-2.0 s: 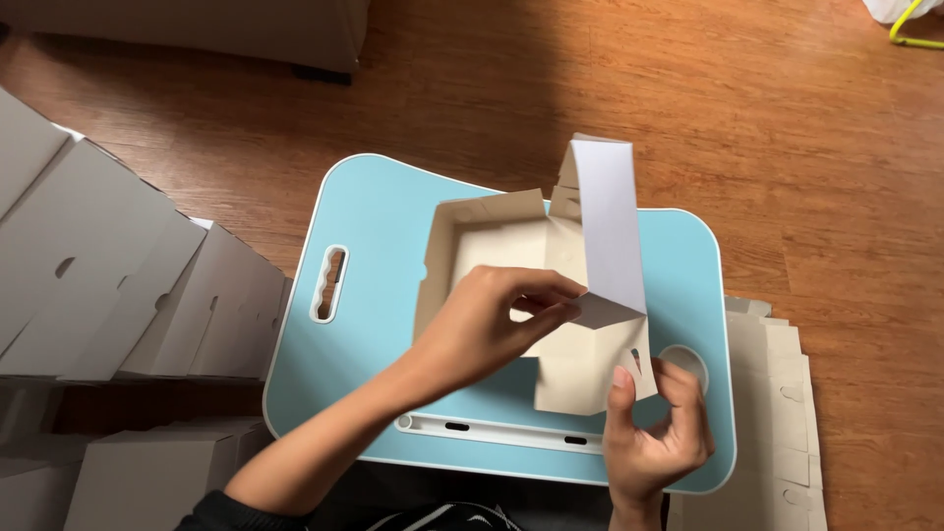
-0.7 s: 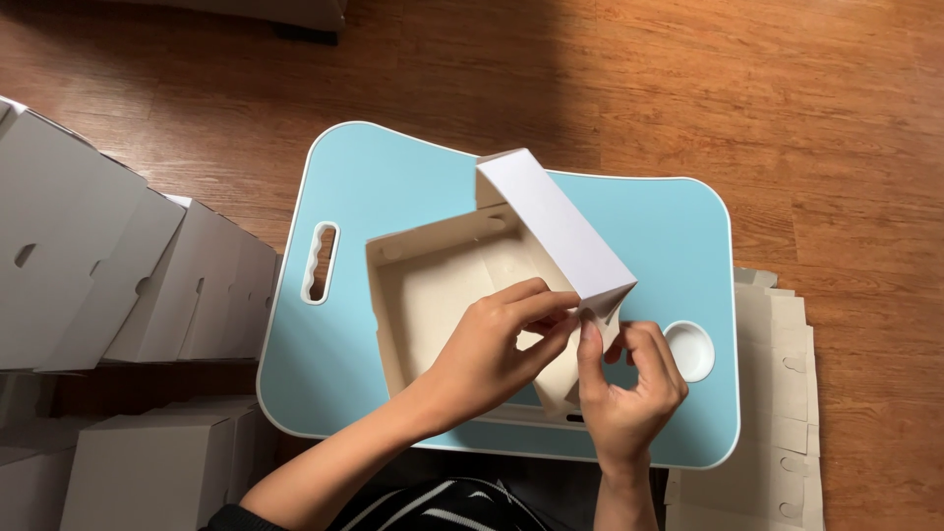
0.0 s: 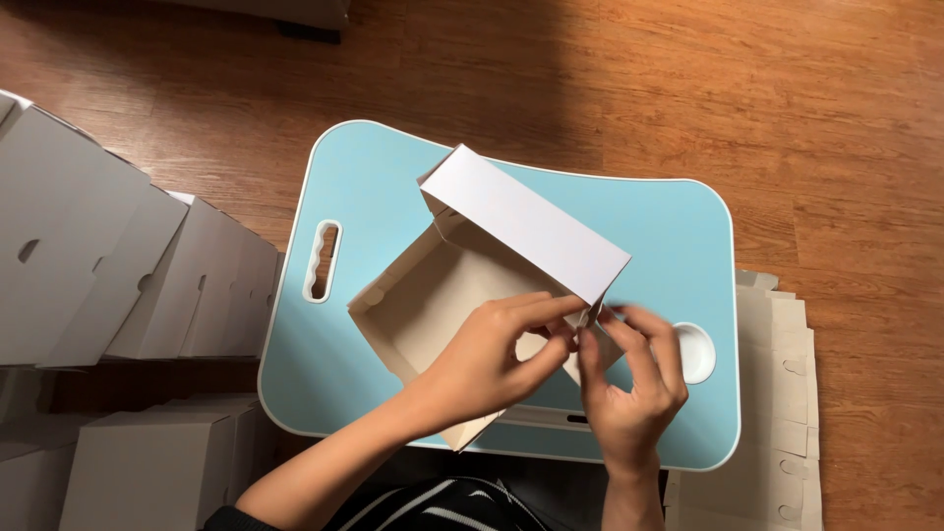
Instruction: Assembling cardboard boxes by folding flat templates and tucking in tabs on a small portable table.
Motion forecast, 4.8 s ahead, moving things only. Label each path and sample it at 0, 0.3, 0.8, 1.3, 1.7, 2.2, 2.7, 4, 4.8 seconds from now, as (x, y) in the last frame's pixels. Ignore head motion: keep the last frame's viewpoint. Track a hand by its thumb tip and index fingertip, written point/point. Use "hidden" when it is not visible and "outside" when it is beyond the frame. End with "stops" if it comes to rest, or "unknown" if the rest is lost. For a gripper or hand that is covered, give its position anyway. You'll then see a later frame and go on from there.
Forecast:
white cardboard box with hinged lid: (487, 288) (492, 298) (508, 286) (521, 271) (505, 258) (499, 256) (497, 245) (481, 256) (486, 268)
left hand: (561, 340)/(601, 308) (575, 343)/(619, 311) (609, 409)/(573, 317) (557, 350)/(568, 307) (538, 343)/(547, 333) (555, 322)/(559, 306) (554, 312)/(567, 299) (554, 291)/(559, 279) (527, 318)/(546, 331)
right hand: (593, 323)/(599, 316) (579, 346)/(637, 305) (581, 277)/(652, 256) (635, 268)/(679, 249) (659, 258)/(670, 238) (574, 313)/(639, 267) (577, 309)/(606, 283) (573, 305)/(581, 298) (569, 368)/(551, 353)

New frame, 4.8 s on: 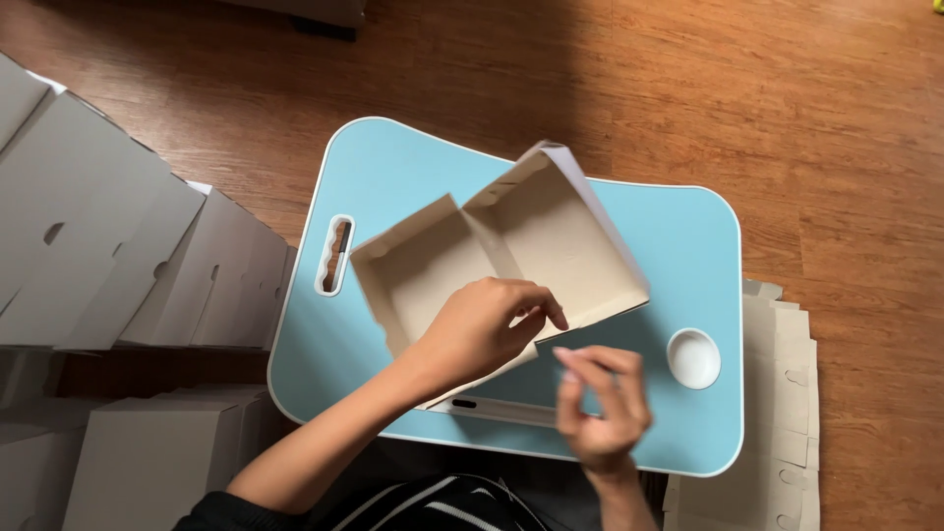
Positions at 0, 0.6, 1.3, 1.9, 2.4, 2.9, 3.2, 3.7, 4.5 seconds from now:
white cardboard box with hinged lid: (499, 265) (513, 268) (507, 268) (547, 240) (544, 292) (520, 299) (523, 292) (517, 290) (268, 397)
left hand: (539, 315)/(558, 329) (447, 418)/(477, 431) (417, 195)/(410, 235) (469, 180)/(470, 143) (427, 266)/(461, 231) (414, 283)/(445, 272) (526, 304)/(538, 251) (534, 320)/(549, 270) (181, 469)/(85, 460)
right hand: (580, 367)/(562, 351) (647, 261)/(636, 250) (653, 189)/(656, 191) (628, 222)/(646, 176) (621, 327)/(613, 256) (616, 313)/(593, 279) (585, 302)/(599, 248) (565, 300)/(577, 259) (319, 337)/(311, 290)

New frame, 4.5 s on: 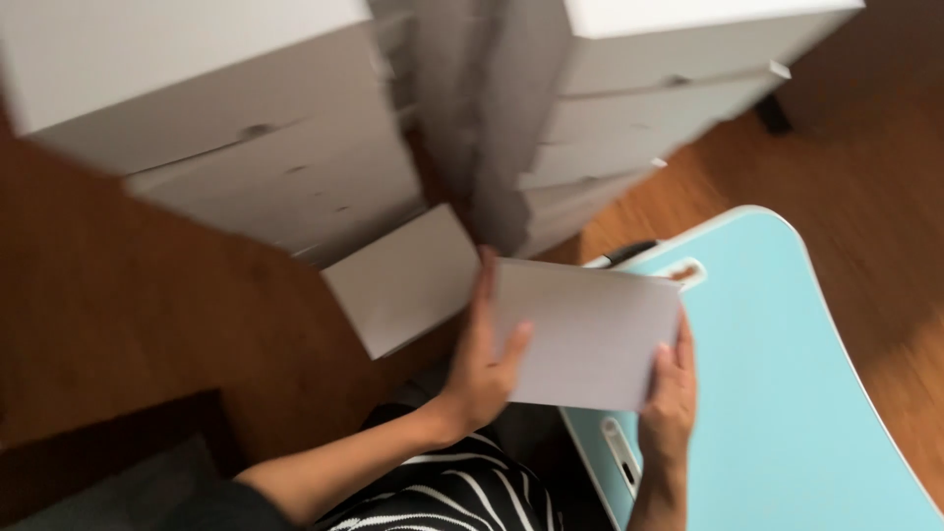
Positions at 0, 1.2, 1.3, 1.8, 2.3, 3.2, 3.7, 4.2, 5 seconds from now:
white cardboard box with hinged lid: (581, 335) (399, 273) (421, 252) stops
flat cardboard box template: outside outside outside outside outside outside outside outside (754, 493)
left hand: (525, 325)/(489, 258) (364, 294)/(294, 268) (338, 295)/(235, 277) (605, 424)/(607, 423) outside outside outside outside (670, 381)/(714, 427)
right hand: (667, 347)/(676, 306) (462, 225)/(457, 195) (480, 231)/(483, 195) outside outside outside outside outside outside

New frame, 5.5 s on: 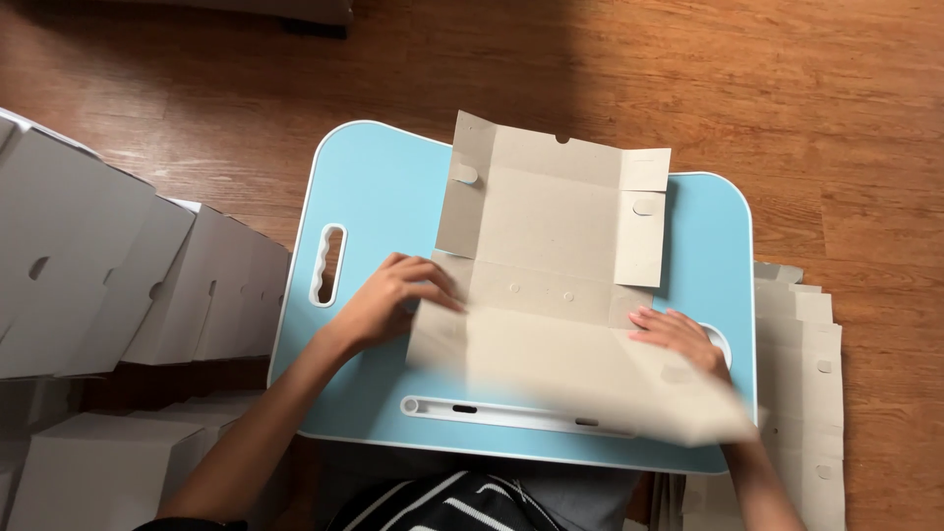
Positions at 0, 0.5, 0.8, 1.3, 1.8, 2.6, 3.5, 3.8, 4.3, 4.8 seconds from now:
flat cardboard box template: (546, 302) (548, 247) (545, 238) (550, 236) (555, 246) (516, 271) (520, 325) (524, 325) (515, 331) (505, 347)
left hand: (436, 310)/(452, 312) (466, 282)/(438, 218) (557, 293)/(565, 241) (499, 227)/(447, 184) (441, 183)/(434, 161) (504, 373)/(524, 330) (511, 401)/(540, 352) (487, 204)/(503, 145) (484, 198)/(491, 169) (525, 273)/(530, 215)
right hand: (652, 369)/(631, 336) (625, 308)/(671, 271) (556, 272)/(557, 230) (618, 248)/(656, 222) (711, 231)/(738, 212) (553, 374)/(583, 336) (582, 320)/(577, 306) (586, 217)/(584, 157) (589, 219)/(601, 202) (514, 272)/(540, 214)

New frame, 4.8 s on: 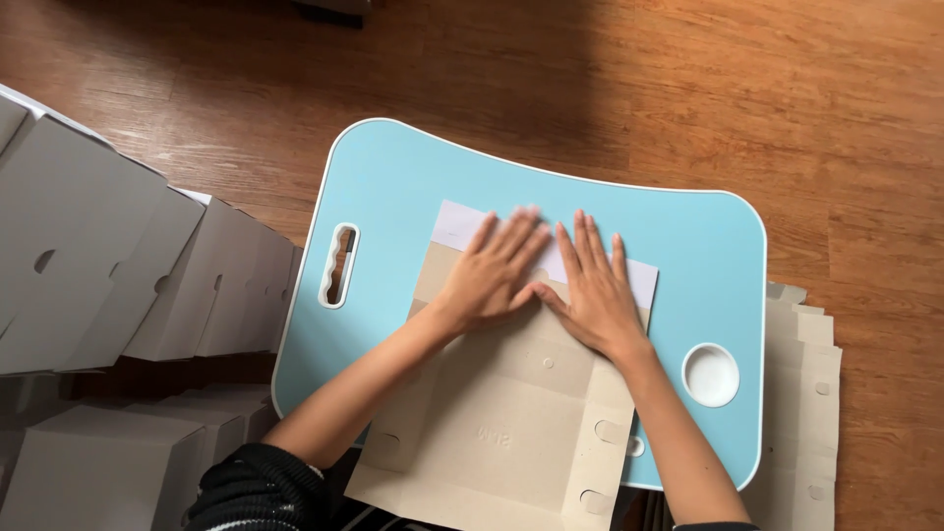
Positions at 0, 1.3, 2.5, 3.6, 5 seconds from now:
flat cardboard box template: (516, 361) (517, 378) (536, 378) stops
left hand: (540, 287)/(550, 229) (548, 376)/(603, 367) (621, 280)/(621, 272) (628, 292)/(636, 273) (612, 278)/(627, 283)
right hand: (530, 286)/(559, 228) (630, 231)/(622, 217) (674, 302)/(708, 286) (641, 275)/(645, 292) (635, 280)/(652, 298)

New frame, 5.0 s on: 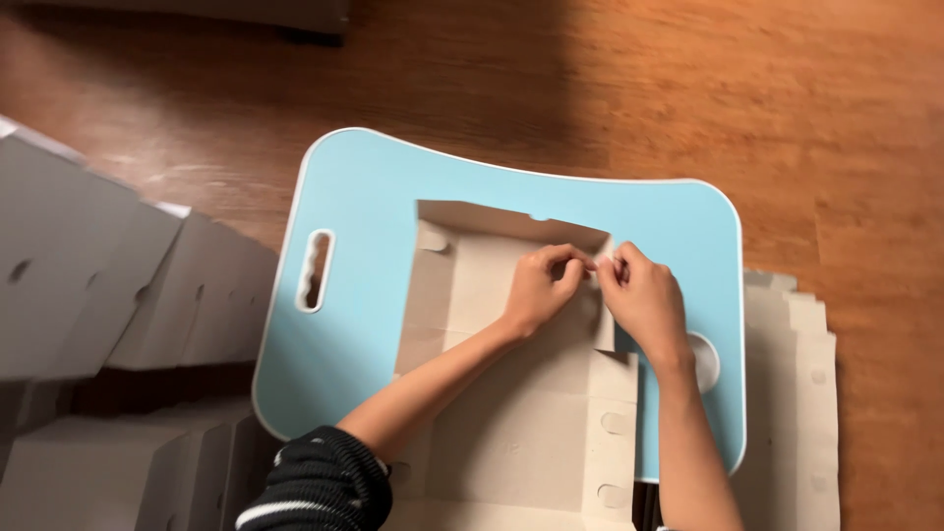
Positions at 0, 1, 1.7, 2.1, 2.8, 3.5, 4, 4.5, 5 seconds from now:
flat cardboard box template: (516, 369) (492, 362) (481, 379) (489, 386) (501, 394) stops
left hand: (580, 264)/(595, 269) (434, 238)/(427, 238) (427, 234)/(426, 248) (452, 256)/(447, 265) (450, 267)/(452, 273) (444, 268)/(452, 275) (447, 273)/(454, 281) (446, 270)/(448, 273) (449, 268)/(445, 266)
right hand: (603, 266)/(621, 283) (443, 213)/(443, 205) (458, 253)/(451, 235) (465, 279)/(473, 223) (465, 300)/(462, 240) (468, 301)/(459, 242) (468, 301)/(457, 238) (470, 305)/(465, 225) (482, 266)/(477, 267)

